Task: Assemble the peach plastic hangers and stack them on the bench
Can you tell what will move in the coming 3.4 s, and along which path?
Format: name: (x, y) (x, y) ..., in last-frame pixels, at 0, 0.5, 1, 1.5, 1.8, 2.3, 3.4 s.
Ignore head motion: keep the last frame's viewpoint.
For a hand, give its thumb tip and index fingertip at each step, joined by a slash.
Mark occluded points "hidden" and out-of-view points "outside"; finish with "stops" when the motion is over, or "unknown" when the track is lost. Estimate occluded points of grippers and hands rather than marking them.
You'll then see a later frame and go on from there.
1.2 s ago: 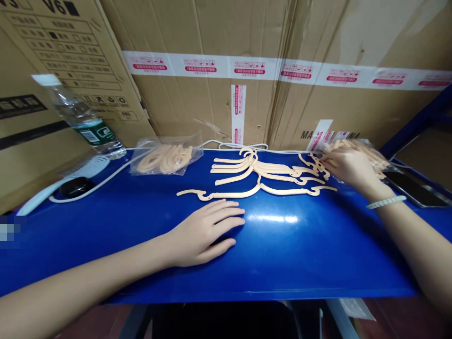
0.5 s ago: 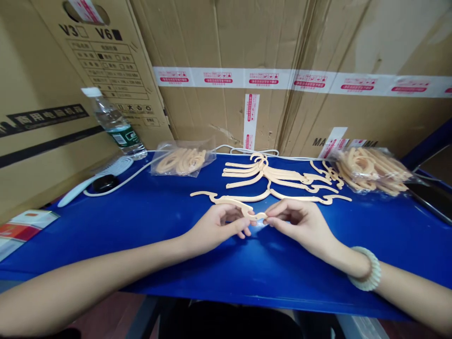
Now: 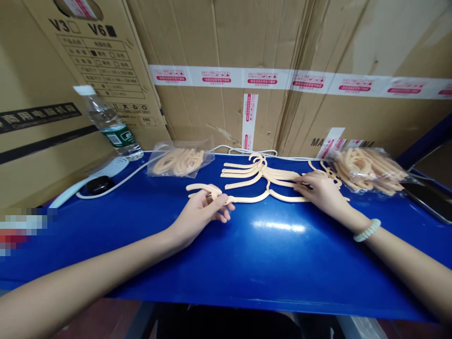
peach hanger body: (263, 173) (277, 158) (285, 175) (279, 183) (274, 186) (270, 181) (268, 203)
peach hanger end hook: (209, 189) (199, 179) (208, 182) (207, 183) (206, 185) (197, 185) (199, 207)
left hand: (233, 194)/(223, 200) (226, 185)/(221, 188) (226, 188)/(219, 190) (222, 188)/(215, 191) (219, 191)/(214, 191) (220, 191)/(209, 193) (243, 253)/(256, 231)
right hand: (295, 184)/(293, 184) (305, 184)/(310, 181) (308, 196)/(310, 194) (307, 195)/(306, 192) (303, 196)/(303, 194) (299, 201)/(301, 200) (307, 210)/(312, 210)

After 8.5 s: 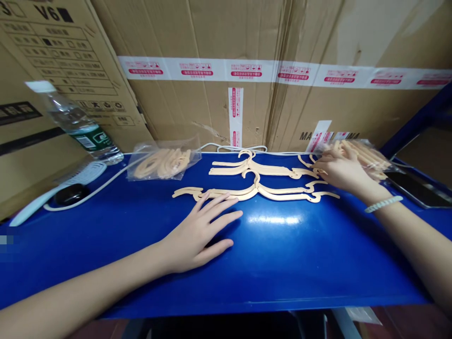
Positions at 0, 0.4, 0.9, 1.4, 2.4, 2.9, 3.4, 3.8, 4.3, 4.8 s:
peach hanger body: (251, 167) (251, 167) (251, 167) (251, 167) (262, 152) (275, 169) (268, 185) (261, 179) (263, 163) (257, 196)
peach hanger end hook: hidden (319, 170) (316, 151) (229, 207) (188, 179) (195, 180) (195, 184) (182, 183) (187, 184) (190, 196)
left hand: (228, 238)/(242, 215) (229, 238)/(242, 216) (231, 242)/(246, 222) (238, 213)/(237, 216) (210, 187)/(203, 188) (209, 187)/(203, 191) (210, 191)/(202, 194) (205, 191)/(192, 191) (232, 240)/(239, 229) (235, 247)/(238, 219)
right hand: (321, 167)/(317, 172) (319, 167)/(315, 172) (317, 152)/(317, 154) (249, 217)/(246, 213) (290, 176)/(294, 173) (298, 189)/(300, 186) (294, 191)/(296, 190) (289, 201)/(293, 198) (294, 191)/(298, 187) (294, 204)/(300, 205)

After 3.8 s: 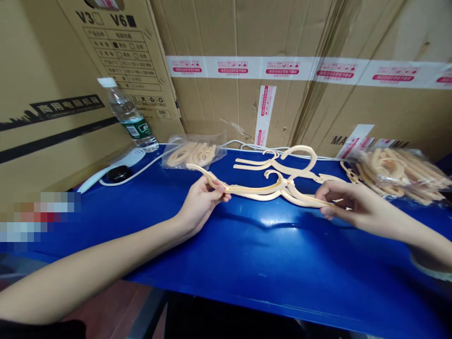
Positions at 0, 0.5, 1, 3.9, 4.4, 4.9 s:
peach hanger body: (288, 183) (294, 167) (281, 200) (286, 193) stops
peach hanger end hook: (210, 177) (220, 179) (219, 190) stops
left hand: (232, 188)/(220, 186) (255, 240)/(262, 230) (256, 247)/(260, 220) (255, 250)/(265, 224) (256, 250)/(265, 223) (255, 242)/(258, 206)
right hand: (319, 210)/(323, 207) (327, 201)/(330, 196) (322, 214)/(328, 216) unknown

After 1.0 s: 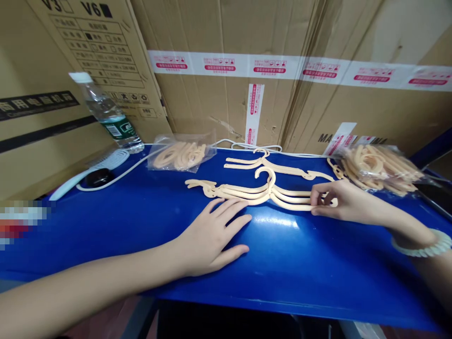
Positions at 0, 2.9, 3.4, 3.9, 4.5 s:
left hand: (247, 245)/(251, 218) (246, 248)/(256, 221) (247, 248)/(256, 221) (246, 240)/(249, 204) (255, 231)/(252, 192)

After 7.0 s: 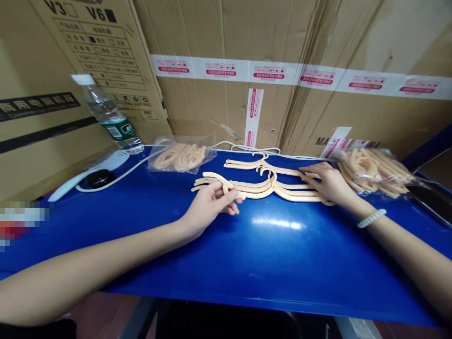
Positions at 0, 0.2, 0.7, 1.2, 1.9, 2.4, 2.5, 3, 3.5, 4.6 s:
peach hanger body: (263, 165) (263, 164) (281, 150) (290, 170) (281, 182) (286, 155) (289, 152) (273, 198) stops
peach hanger end hook: (222, 181) (218, 179) (203, 170) (212, 171) (209, 176) (205, 170) (206, 161) (208, 201) (212, 192) (212, 194)
left hand: (245, 191)/(236, 195) (242, 189)/(233, 190) (230, 175)/(225, 175) (227, 177)/(221, 180) (228, 185)/(219, 184) (230, 182)/(227, 176) (238, 201)/(244, 194) (252, 248)/(259, 225) (253, 250)/(262, 221) (251, 253)/(266, 241)
right hand: (302, 175)/(298, 172) (296, 176)/(296, 176) (317, 175)/(317, 170) (318, 187)/(320, 184) (314, 196)/(316, 193) (320, 192)/(313, 189) (323, 192)/(316, 190) (318, 212)/(317, 209) (319, 203)/(320, 203) (350, 181)/(338, 180)

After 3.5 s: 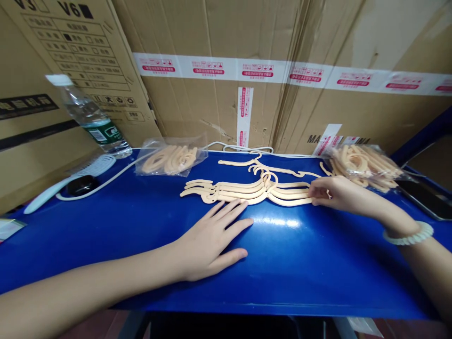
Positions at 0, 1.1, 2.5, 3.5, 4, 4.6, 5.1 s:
peach hanger body: (256, 161) (256, 161) (256, 161) (258, 161) (279, 144) (289, 176) (277, 191)
peach hanger end hook: (326, 169) (329, 172) (318, 169) (207, 174) (189, 168) (205, 178) (199, 180)
left hand: (246, 252)/(255, 222) (244, 256)/(259, 242) (249, 232)/(258, 225) (226, 179)/(217, 190) (218, 174)/(212, 176) (224, 181)/(216, 188) (223, 188)/(212, 191)
right hand: (312, 201)/(313, 201) (342, 178)/(331, 177) (320, 171)/(324, 179) (283, 171)/(282, 172) (313, 168)/(314, 164) (312, 189)/(309, 186) (312, 192)/(308, 190)

